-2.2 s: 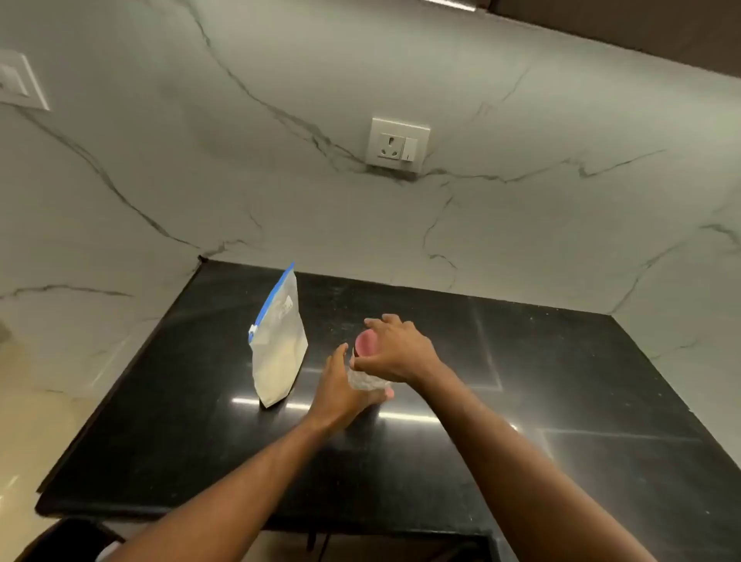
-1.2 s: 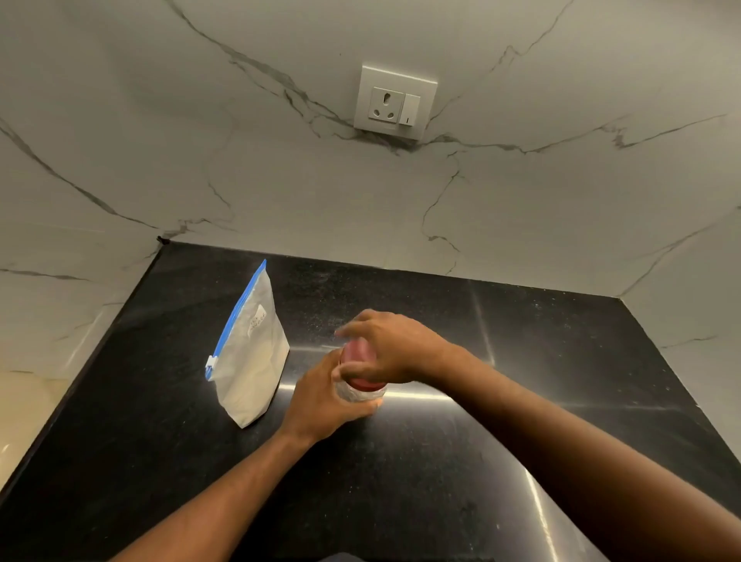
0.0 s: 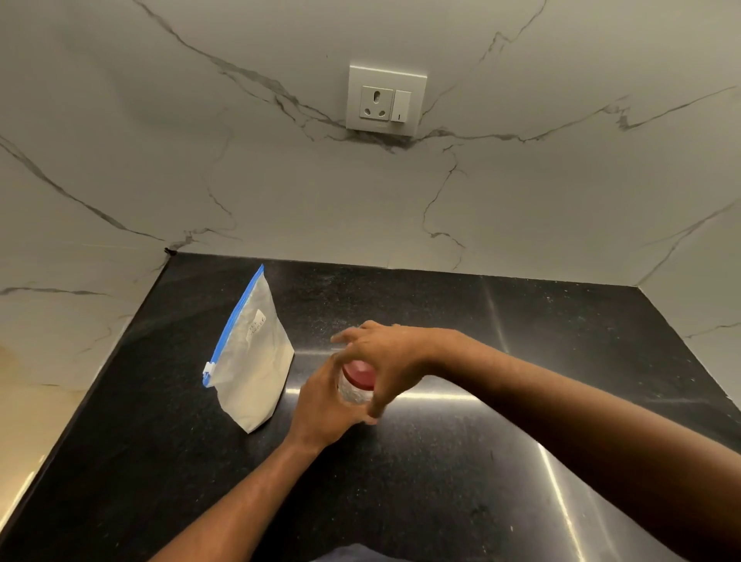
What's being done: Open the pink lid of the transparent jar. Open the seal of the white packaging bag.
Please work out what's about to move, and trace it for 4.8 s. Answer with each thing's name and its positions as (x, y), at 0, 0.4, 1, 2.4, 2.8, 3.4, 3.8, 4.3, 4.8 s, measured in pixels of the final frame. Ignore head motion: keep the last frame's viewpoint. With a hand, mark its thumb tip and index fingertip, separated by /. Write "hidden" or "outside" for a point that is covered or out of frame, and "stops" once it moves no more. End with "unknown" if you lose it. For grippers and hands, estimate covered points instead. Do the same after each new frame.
pink jar lid: (362, 367) (363, 367) (422, 369) (420, 377) stops
white bag with blue zip seal: (251, 355) (251, 355) (251, 355) (253, 375) (256, 364) stops
left hand: (387, 406)/(361, 359) (388, 402)/(358, 355) (392, 401)/(358, 353) (208, 393)/(196, 380) (206, 395)/(196, 381) (218, 315)/(229, 322) (234, 326)/(243, 327) (204, 314)/(208, 318) (287, 281)/(265, 310)
right hand: (366, 407)/(331, 362) (369, 388)/(333, 355) (407, 391)/(433, 389) (232, 350)/(204, 345) (262, 294)/(248, 290) (249, 299)/(255, 316) (248, 316)/(246, 321) (275, 310)/(276, 330) (263, 313)/(260, 325)

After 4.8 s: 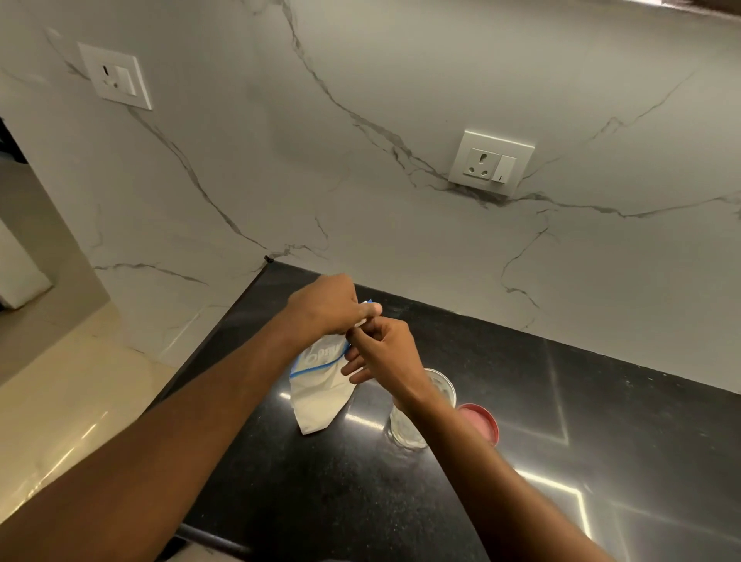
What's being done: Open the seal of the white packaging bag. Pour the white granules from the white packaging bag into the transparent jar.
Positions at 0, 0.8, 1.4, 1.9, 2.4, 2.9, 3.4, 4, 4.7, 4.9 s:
white bag with blue zip seal: (325, 373) (444, 274) (505, 314) (509, 328) (522, 363) (510, 364) (496, 357) stops
left hand: (375, 304)/(352, 326) (494, 202)/(483, 209) (532, 237)/(533, 242) (492, 257)/(496, 267) (451, 323)/(457, 320) (434, 337)/(437, 325) (423, 345)/(426, 325) (427, 345)/(428, 325) (425, 349)/(427, 328) (425, 351)/(427, 330)
right hand: (349, 327)/(345, 337) (501, 299)/(490, 309) (572, 355)/(549, 360) (628, 344)/(604, 357) (619, 363)/(626, 346) (614, 348)/(617, 334) (589, 333)/(594, 318) (597, 325)/(602, 310) (590, 326)/(595, 309) (588, 327)/(593, 310)

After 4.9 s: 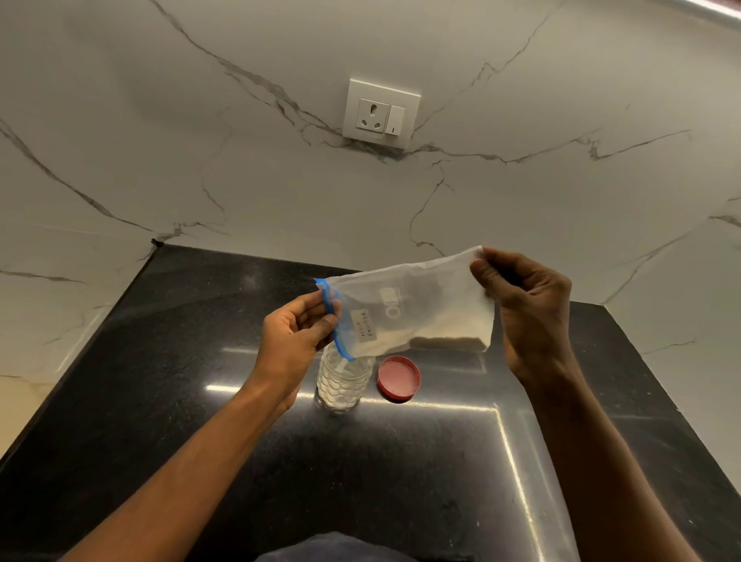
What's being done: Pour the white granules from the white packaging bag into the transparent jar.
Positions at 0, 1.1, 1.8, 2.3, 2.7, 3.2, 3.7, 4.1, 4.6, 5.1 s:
left hand: (336, 315)/(335, 293) (437, 275)/(444, 277) (346, 338)/(331, 310) (341, 332)/(335, 302) stops
right hand: (476, 266)/(479, 249) (443, 320)/(457, 283) (456, 292)/(448, 299) (451, 287)/(452, 296) (460, 290)/(458, 295) (463, 286)/(462, 295) (466, 290)/(467, 296) (462, 288)/(463, 296) (460, 283)/(461, 292) (456, 280)/(457, 285)

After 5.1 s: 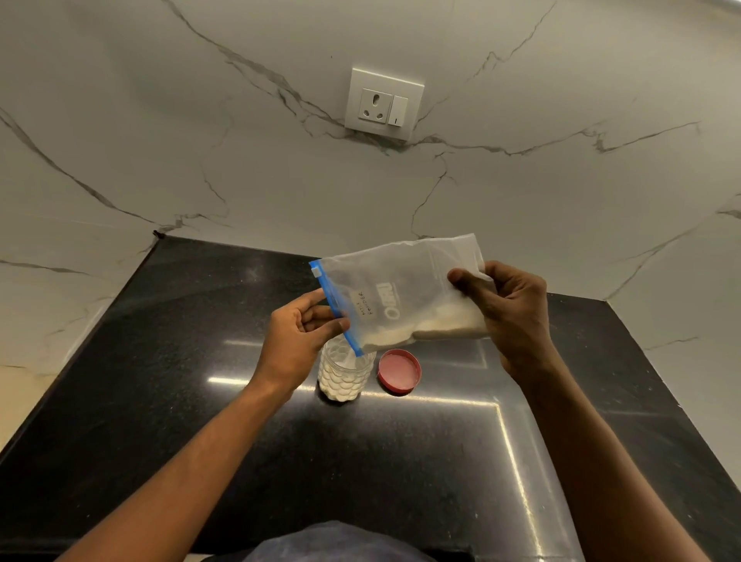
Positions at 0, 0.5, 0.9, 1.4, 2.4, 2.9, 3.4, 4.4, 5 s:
right hand: (457, 272)/(458, 278) (458, 277)/(458, 282) (459, 277)/(458, 286) (455, 274)/(457, 284) (447, 274)/(450, 280) (448, 270)/(453, 280) (442, 276)/(446, 281) (445, 267)/(451, 275) (440, 268)/(446, 274)

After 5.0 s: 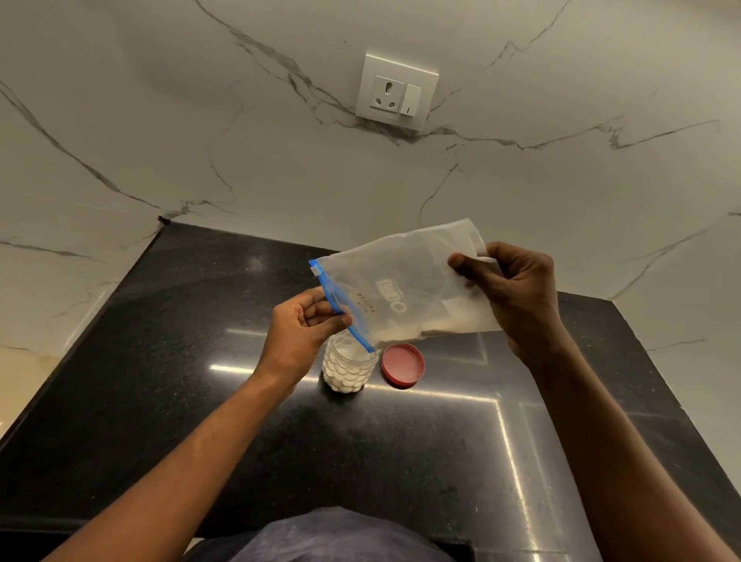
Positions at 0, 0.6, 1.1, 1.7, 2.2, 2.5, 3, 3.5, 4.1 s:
white bag with blue zip seal: (405, 284) (402, 302) (397, 293) (387, 286) (382, 295) (378, 288) (378, 283) (376, 293) (376, 295)
left hand: (349, 320)/(343, 293) (343, 324)/(340, 305) (339, 324)/(335, 303) stops
right hand: (451, 261)/(458, 267) (456, 286)/(443, 292) (462, 302)/(461, 310) (451, 297)/(444, 293) (440, 297)/(445, 298) (434, 303)/(436, 295) (437, 291)/(435, 296) (433, 300)/(434, 294) (437, 277)/(426, 274)

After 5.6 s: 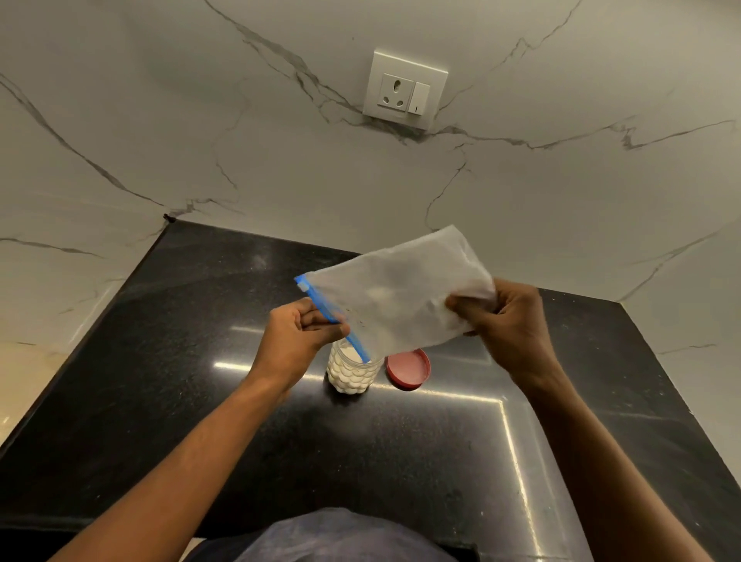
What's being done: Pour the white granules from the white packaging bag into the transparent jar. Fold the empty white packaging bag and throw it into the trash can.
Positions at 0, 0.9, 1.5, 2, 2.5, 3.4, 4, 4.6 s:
white bag with blue zip seal: (397, 293) (418, 299) (383, 314) (384, 324) (403, 314) (385, 291) (393, 280) (395, 309)
left hand: (346, 332)/(342, 307) (349, 295)/(350, 287) (389, 252)/(394, 251) (421, 253)/(426, 250) (373, 253)/(376, 255) (367, 291)/(372, 282) (327, 303)/(358, 280) (366, 296)/(370, 288)
right hand: (451, 298)/(455, 293) (491, 255)/(490, 256) (440, 245)/(436, 235) (429, 258)/(422, 253) (459, 250)/(460, 248) (429, 286)/(422, 263) (444, 316)/(434, 308) (412, 303)/(396, 289)

